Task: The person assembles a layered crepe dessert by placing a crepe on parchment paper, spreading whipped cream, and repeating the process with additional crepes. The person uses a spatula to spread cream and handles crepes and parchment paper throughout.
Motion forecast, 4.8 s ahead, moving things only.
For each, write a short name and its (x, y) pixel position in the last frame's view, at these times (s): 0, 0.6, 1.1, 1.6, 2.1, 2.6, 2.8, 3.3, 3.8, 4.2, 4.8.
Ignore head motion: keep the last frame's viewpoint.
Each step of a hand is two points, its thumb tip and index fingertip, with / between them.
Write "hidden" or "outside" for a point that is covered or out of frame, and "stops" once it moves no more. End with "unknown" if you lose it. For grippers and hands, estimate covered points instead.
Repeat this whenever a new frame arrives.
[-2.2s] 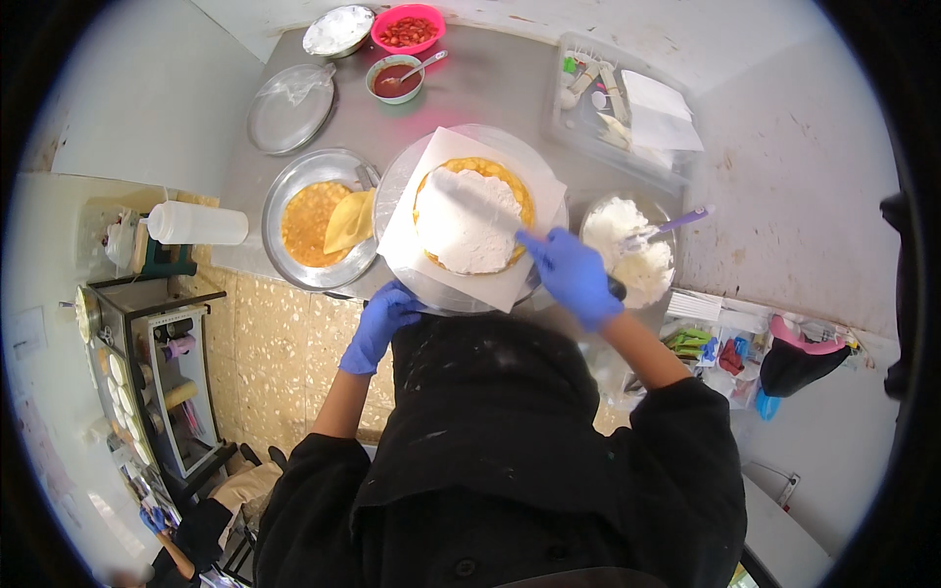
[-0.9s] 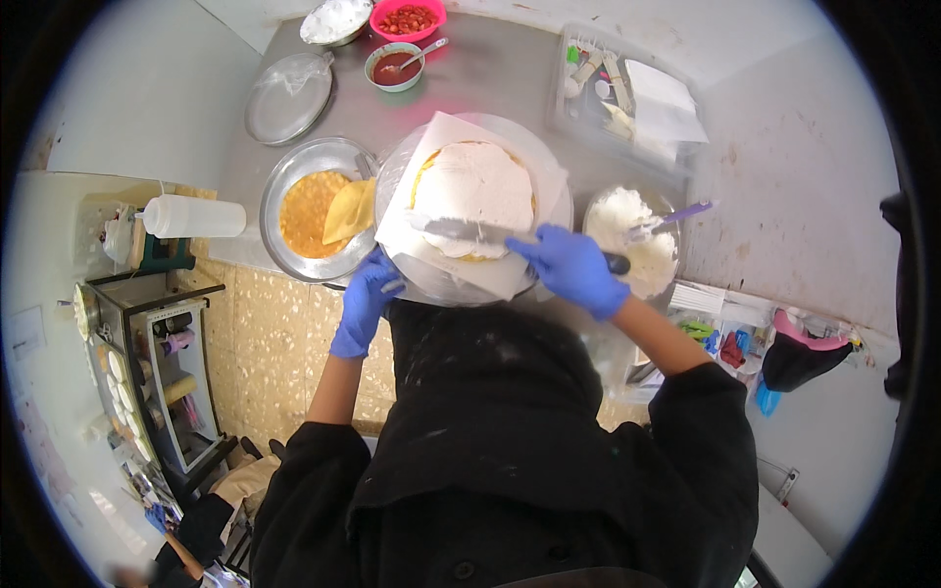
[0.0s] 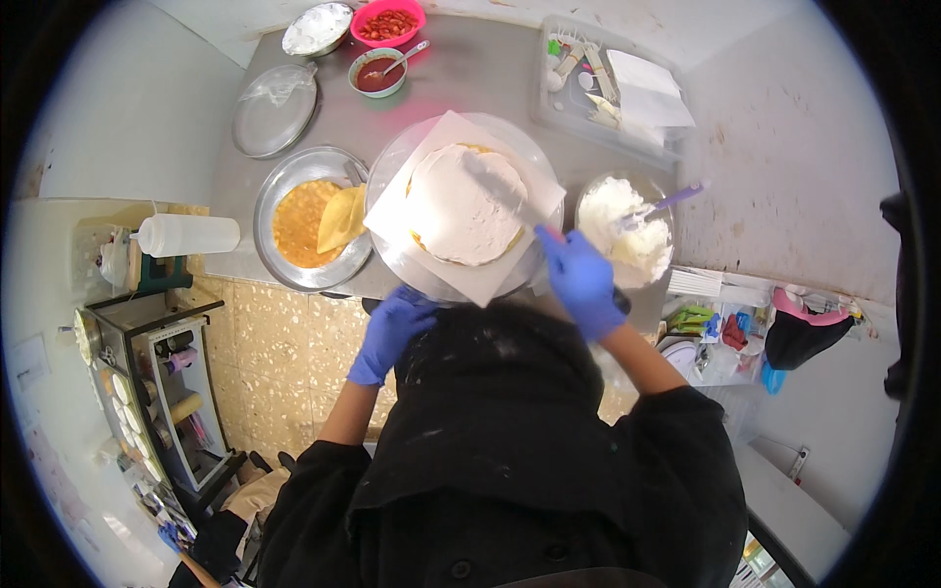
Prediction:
offset spatula with black handle: (535, 220) (520, 208) (535, 271) (519, 267) (626, 283) (622, 311) (576, 244) (559, 208) (415, 174) (356, 208) (315, 220)
thin golden crepe: (341, 218) (341, 218) (341, 218) (341, 218) (341, 218) (341, 218) (347, 214) (350, 214) (267, 210) (319, 226) (308, 228)
left hand: (406, 301)/(418, 279) (363, 221)/(383, 222) (457, 348)/(463, 332) (425, 318)/(425, 298) (383, 265)/(401, 249) (324, 250)/(315, 241) (330, 220)/(308, 211) (332, 212)/(327, 210) (298, 217)/(293, 214) (308, 255)/(297, 265) (313, 252)/(316, 246)
right hand: (545, 259)/(533, 231) (539, 237)/(520, 209) (558, 300)/(547, 280) (538, 296)/(530, 277) (617, 306)/(624, 291) (618, 343)/(622, 320) (581, 267)/(582, 241) (563, 229)/(562, 202) (428, 214)/(416, 199) (369, 243)/(374, 230) (316, 245)/(325, 234)

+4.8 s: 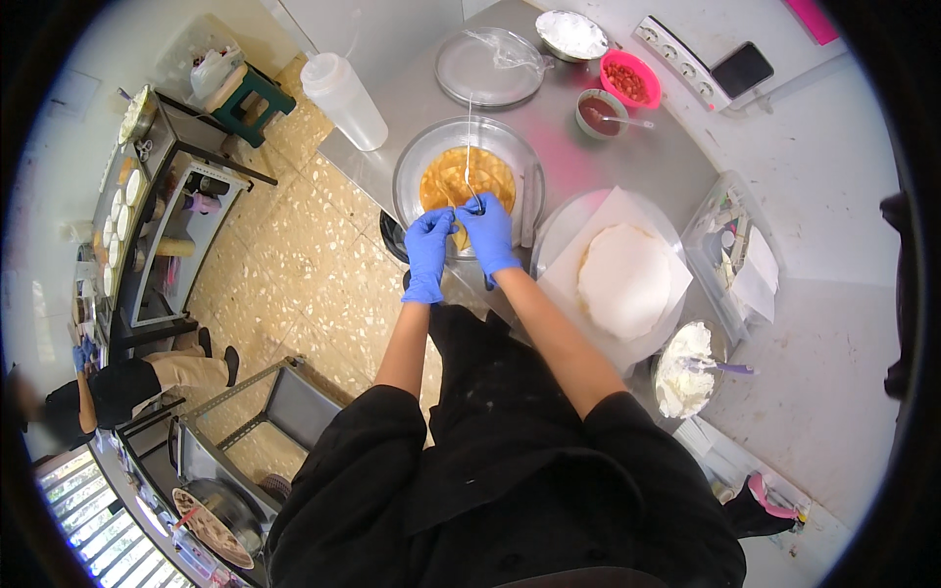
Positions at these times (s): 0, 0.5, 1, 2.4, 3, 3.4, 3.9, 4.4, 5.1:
offset spatula with black handle: (470, 188) (468, 187) (471, 186) (482, 178) (472, 168) (493, 167) stops
left hand: (446, 213)/(450, 210) (444, 214)/(445, 209) (450, 211)/(451, 207) (458, 216)/(453, 205) (446, 171)/(446, 164) (459, 188)/(456, 185) (457, 191)/(461, 187) (463, 192)/(468, 190) (468, 193)/(472, 195)
right hand: (455, 211)/(468, 207) (454, 210)/(467, 205) (458, 210)/(470, 205) (461, 200)/(473, 197) (459, 199)/(478, 189) (469, 188)/(480, 186) (469, 189)/(482, 189) (472, 193)/(488, 192) (476, 193)/(490, 193)

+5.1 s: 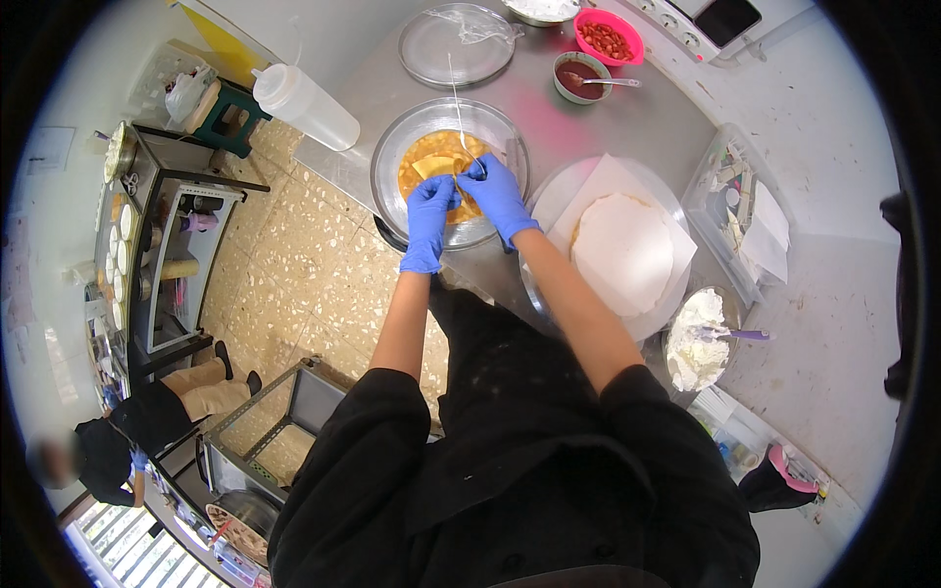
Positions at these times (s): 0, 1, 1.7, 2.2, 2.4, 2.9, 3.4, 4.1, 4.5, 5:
offset spatula with black handle: (466, 153) (474, 157) (468, 149) (478, 135) (488, 134) (473, 135) (469, 143) (465, 139) (479, 143) (475, 145)
thin golden crepe: (438, 171) (438, 171) (439, 174) (446, 174) (446, 171) (460, 201) (457, 203) (452, 198) stops
left hand: (449, 178)/(454, 179) (453, 182)/(455, 177) (435, 183)/(439, 178) (414, 172)/(419, 170) (408, 167)/(420, 163) (440, 171)/(447, 165) (441, 175)/(444, 168) (439, 166)/(447, 163) (437, 166)/(444, 161) (435, 170)/(441, 167)
right hand: (457, 178)/(472, 175) (458, 182)/(470, 177) (446, 176)/(463, 169) (450, 160)/(466, 156) (456, 153)/(470, 152) (452, 167)/(469, 157) stops

